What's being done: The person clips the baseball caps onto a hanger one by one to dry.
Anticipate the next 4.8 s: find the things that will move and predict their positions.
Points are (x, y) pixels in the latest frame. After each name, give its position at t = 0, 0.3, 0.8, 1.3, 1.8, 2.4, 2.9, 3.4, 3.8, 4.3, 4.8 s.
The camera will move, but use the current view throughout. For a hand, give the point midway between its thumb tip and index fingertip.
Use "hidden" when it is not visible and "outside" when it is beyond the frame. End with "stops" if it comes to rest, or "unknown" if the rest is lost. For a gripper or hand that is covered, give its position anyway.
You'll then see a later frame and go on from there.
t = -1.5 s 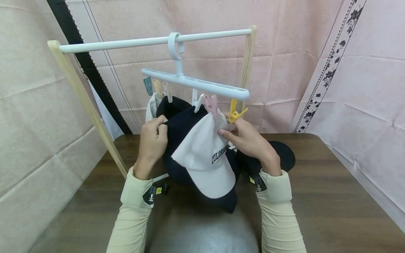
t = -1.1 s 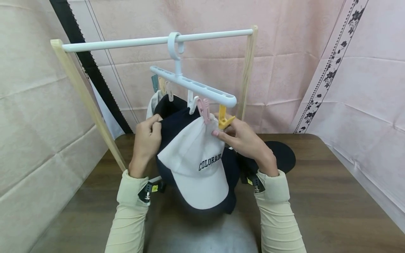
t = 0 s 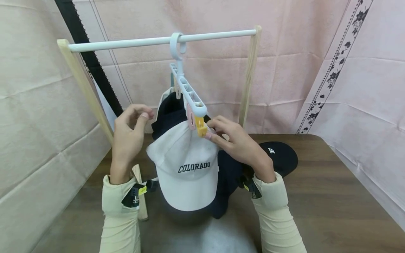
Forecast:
light blue clip hanger: (184, 86) (183, 90) (180, 91) (178, 89) (171, 88) (155, 88) (146, 90) (148, 90) (151, 90) (154, 90) (155, 90)
navy cap with R logo: (226, 180) (226, 180) (226, 180) (226, 180) (226, 180) (226, 180) (209, 182) (211, 182) (215, 178) (219, 174) (217, 169)
white Colorado cap: (187, 165) (183, 165) (179, 165) (181, 164) (178, 162) (164, 167) (156, 173) (162, 170) (165, 168) (171, 166) (174, 166)
white Colorado cap: (163, 98) (201, 105) (201, 103) (201, 101) (195, 103) (184, 108) (178, 112) (179, 110) (176, 107) stops
dark navy cap: (165, 125) (171, 118) (197, 116) (196, 115) (195, 121) (186, 126) (176, 127) (179, 125) (179, 121) (180, 120) (182, 120)
left hand: (148, 112) (160, 115) (181, 125) (184, 126) (170, 123) (148, 121) (142, 117) (150, 125) (162, 131) (172, 129) (174, 130)
right hand: (204, 135) (200, 136) (196, 137) (198, 135) (210, 131) (202, 155) (190, 163) (193, 165) (203, 159) (210, 149) (212, 141)

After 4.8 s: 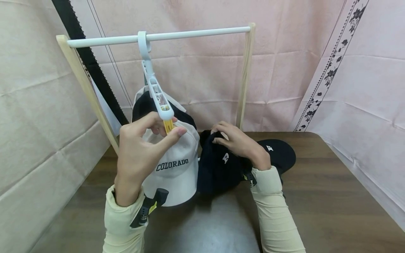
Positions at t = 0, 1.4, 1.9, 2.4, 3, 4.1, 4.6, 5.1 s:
navy cap with R logo: (219, 165) (224, 153) (223, 155) (229, 158) (232, 161) (216, 166) (218, 167) (215, 169)
white Colorado cap: (175, 103) (138, 93) (132, 95) (136, 94) stops
dark navy cap: (182, 117) (144, 114) (138, 123) (141, 123) stops
left hand: (175, 127) (184, 124) (186, 127) (188, 126) (190, 126) (195, 122) stops
right hand: (211, 139) (220, 126) (219, 123) (218, 125) (219, 133) (206, 143) (206, 144) (203, 145)

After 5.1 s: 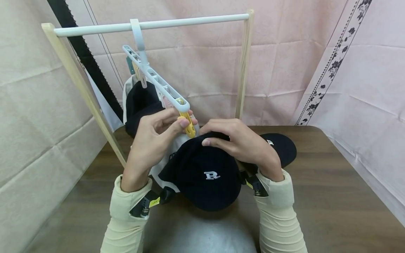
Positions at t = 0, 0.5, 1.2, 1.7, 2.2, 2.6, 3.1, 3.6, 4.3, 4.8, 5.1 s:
light blue clip hanger: (153, 75) (153, 75) (153, 76) (154, 77) (151, 76) (151, 76) (149, 75) (152, 75) (159, 74) (169, 72) (173, 72)
navy cap with R logo: (204, 171) (206, 170) (199, 167) (199, 168) (197, 168) (202, 167) (209, 160) (219, 155) (229, 144) (233, 137) (234, 137)
white Colorado cap: (165, 159) (165, 158) (159, 181) (159, 182) (156, 178) (166, 179) (174, 151) (181, 144) (188, 140) (198, 137) (202, 135)
white Colorado cap: (127, 90) (129, 90) (129, 89) (130, 89) (123, 89) (122, 92) (115, 102) (117, 109) (123, 109) (127, 109) (134, 109)
dark navy cap: (134, 120) (135, 121) (134, 122) (135, 120) (132, 123) (137, 124) (136, 126) (155, 113) (166, 130) (172, 130) (175, 127)
left hand: (190, 118) (187, 117) (187, 117) (188, 118) (189, 121) (195, 123) (186, 118) (174, 111) (139, 99) (132, 97) (132, 98)
right hand: (199, 141) (198, 141) (195, 134) (195, 132) (196, 132) (197, 135) (204, 130) (214, 119) (231, 98) (242, 94) (244, 92)

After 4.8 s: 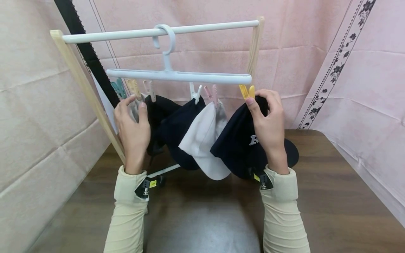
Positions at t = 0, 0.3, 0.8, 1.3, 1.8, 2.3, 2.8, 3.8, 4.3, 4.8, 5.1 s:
light blue clip hanger: (175, 76) (179, 76) (174, 75) (175, 75) (178, 74) (174, 73) (178, 75) (189, 74) (193, 74) stops
navy cap with R logo: (239, 141) (240, 141) (237, 137) (235, 129) (235, 115) (220, 107) (230, 103) (233, 98) (233, 95) (232, 94) (231, 92)
white Colorado cap: (204, 141) (208, 139) (213, 136) (216, 131) (219, 125) (211, 115) (221, 108) (223, 98) stops
white Colorado cap: (134, 112) (140, 113) (147, 140) (155, 143) (164, 145) (172, 145) (188, 153) (195, 146) (199, 144) stops
dark navy cap: (178, 134) (181, 130) (187, 131) (194, 128) (200, 124) (193, 116) (205, 115) (208, 103) (210, 100) stops
left hand: (138, 101) (138, 102) (138, 104) (142, 105) (150, 105) (154, 107) (170, 113) (186, 122) (187, 124) (176, 107) (182, 113)
right hand: (248, 97) (250, 95) (244, 92) (233, 105) (231, 108) (219, 124) (223, 143) (211, 129) (218, 127) (222, 126) (221, 120)

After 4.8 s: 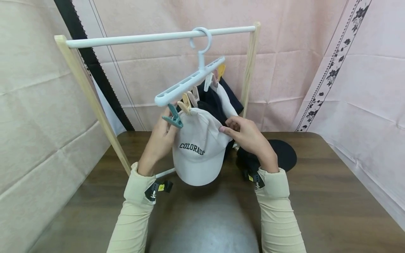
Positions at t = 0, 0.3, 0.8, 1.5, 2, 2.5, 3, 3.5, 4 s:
light blue clip hanger: (196, 77) (196, 78) (194, 77) (191, 80) (183, 87) (194, 81) (192, 81) (187, 86) (187, 88)
navy cap with R logo: (232, 97) (230, 95) (231, 97) (226, 100) (206, 101) (151, 106) (151, 99) (164, 90) (168, 87)
white Colorado cap: (225, 100) (223, 98) (222, 101) (219, 104) (204, 105) (159, 106) (159, 105) (203, 106) (204, 106)
white Colorado cap: (199, 147) (201, 149) (194, 150) (195, 155) (194, 160) (211, 154) (206, 154) (196, 161) (196, 162)
dark navy cap: (212, 103) (211, 101) (207, 103) (204, 104) (165, 112) (170, 113) (173, 105) (166, 109) (168, 109)
left hand: (177, 109) (183, 115) (177, 113) (181, 121) (181, 135) (196, 130) (194, 121) (197, 120) (197, 124)
right hand: (222, 129) (220, 123) (210, 127) (209, 130) (205, 129) (215, 125) (212, 126) (204, 132) (203, 135)

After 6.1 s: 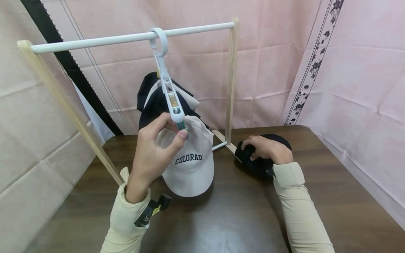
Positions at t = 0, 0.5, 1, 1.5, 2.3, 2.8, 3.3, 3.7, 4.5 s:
navy cap with R logo: (146, 86) (143, 86) (142, 86) (141, 86) (142, 87) (136, 88) (135, 89) (138, 89) (144, 88)
black cap with B logo: (259, 156) (248, 162) (235, 164) (235, 165) (214, 177) (201, 185) (184, 189) (185, 178) (182, 176)
white Colorado cap: (190, 157) (187, 157) (186, 157) (185, 156) (178, 159) (186, 140) (186, 133) (188, 129) (190, 124)
dark navy cap: (153, 108) (151, 106) (150, 107) (150, 107) (151, 108) (148, 110) (145, 109) (148, 109) (151, 108)
left hand: (182, 128) (182, 127) (183, 127) (183, 127) (185, 128) (183, 126) (178, 124) (180, 124) (177, 121)
right hand: (245, 154) (236, 144) (234, 138) (231, 136) (205, 151) (196, 158) (192, 151) (193, 147) (191, 142)

